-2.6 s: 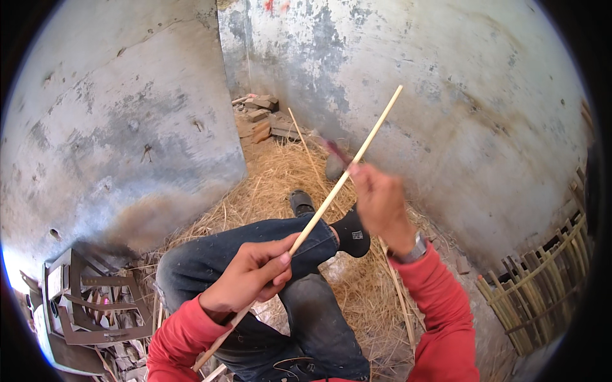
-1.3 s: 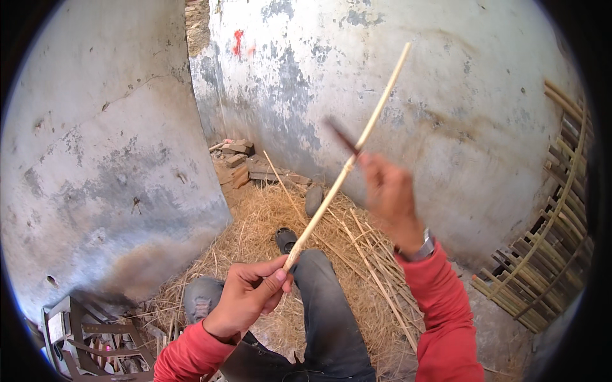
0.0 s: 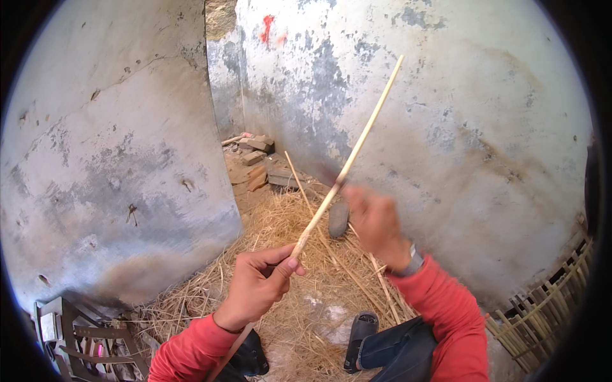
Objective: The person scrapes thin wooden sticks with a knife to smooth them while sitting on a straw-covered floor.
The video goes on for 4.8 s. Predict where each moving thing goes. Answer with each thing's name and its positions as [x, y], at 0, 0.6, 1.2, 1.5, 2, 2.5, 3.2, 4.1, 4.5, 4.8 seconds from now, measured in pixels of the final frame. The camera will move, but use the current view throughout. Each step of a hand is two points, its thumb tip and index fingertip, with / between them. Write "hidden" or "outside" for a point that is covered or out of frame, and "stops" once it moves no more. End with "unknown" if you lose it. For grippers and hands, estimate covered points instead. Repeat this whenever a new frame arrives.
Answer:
long thin wooden stick: [311, 227] [320, 245] [324, 237] [334, 241] [351, 245] [340, 257] [330, 244] [351, 259] [324, 257] [341, 264]
knife with pink handle: [343, 186] [366, 199] [343, 229] [349, 235] [410, 190] [400, 199] [350, 223] [402, 190] [420, 178] [410, 187]
left hand: [294, 260]/[300, 246] [292, 286]/[300, 277] [312, 260]/[319, 247] [319, 269]/[325, 253] [290, 312]/[301, 311] [310, 298]/[323, 288] [320, 258]/[330, 248] [295, 317]/[312, 302] [294, 296]/[304, 283] [300, 311]/[311, 294]
right hand: [350, 188]/[349, 202] [351, 206]/[346, 216] [324, 242]/[326, 247] [332, 249]/[333, 251] [395, 188]/[384, 195] [384, 200]/[378, 204] [346, 235]/[339, 244] [426, 190]/[425, 203] [429, 173]/[415, 193] [417, 182]/[411, 190]

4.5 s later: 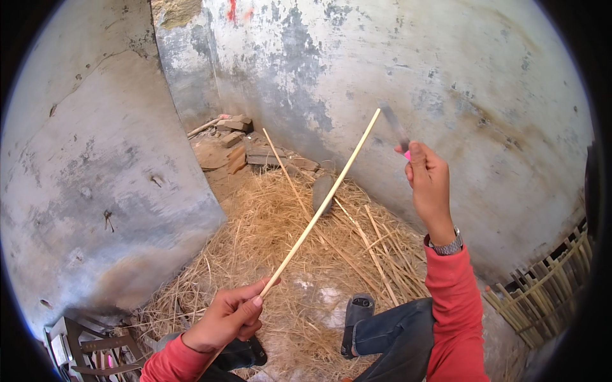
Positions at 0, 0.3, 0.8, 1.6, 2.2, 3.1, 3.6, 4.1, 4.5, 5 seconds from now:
long thin wooden stick: [295, 249] [314, 256] [307, 258] [332, 258] [310, 245] [330, 248] [315, 238] [313, 245] [313, 256] [309, 258]
knife with pink handle: [404, 147] [393, 158] [345, 212] [401, 171] [332, 224] [371, 191] [309, 259] [314, 253] [363, 189] [356, 183]
left hand: [261, 298]/[275, 280] [271, 314]/[284, 292] [278, 303]/[292, 285] [284, 314]/[299, 296] [273, 310]/[282, 309] [282, 313]/[295, 299] [281, 294]/[296, 283] [281, 297]/[297, 290] [280, 299]/[298, 294] [273, 300]/[291, 298]
right hand: [415, 141]/[400, 164] [401, 152]/[395, 161] [345, 206]/[350, 220] [389, 168]/[377, 186] [340, 221]/[340, 232] [371, 195]/[370, 215] [314, 259]/[325, 271] [318, 256]/[325, 265] [367, 193]/[366, 208] [359, 187]/[357, 202]

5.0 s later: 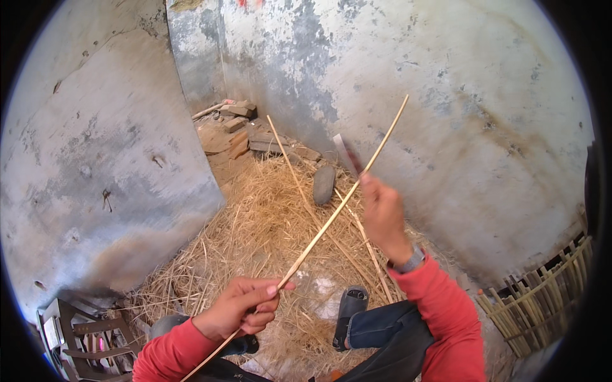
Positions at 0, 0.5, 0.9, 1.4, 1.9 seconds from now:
knife with pink handle: [361, 174] [374, 179] [322, 222] [339, 214] [322, 224]
right hand: [364, 177]/[361, 192] [377, 177]/[374, 196] [329, 223]/[328, 230] [345, 215]/[347, 228] [329, 228]/[337, 244]

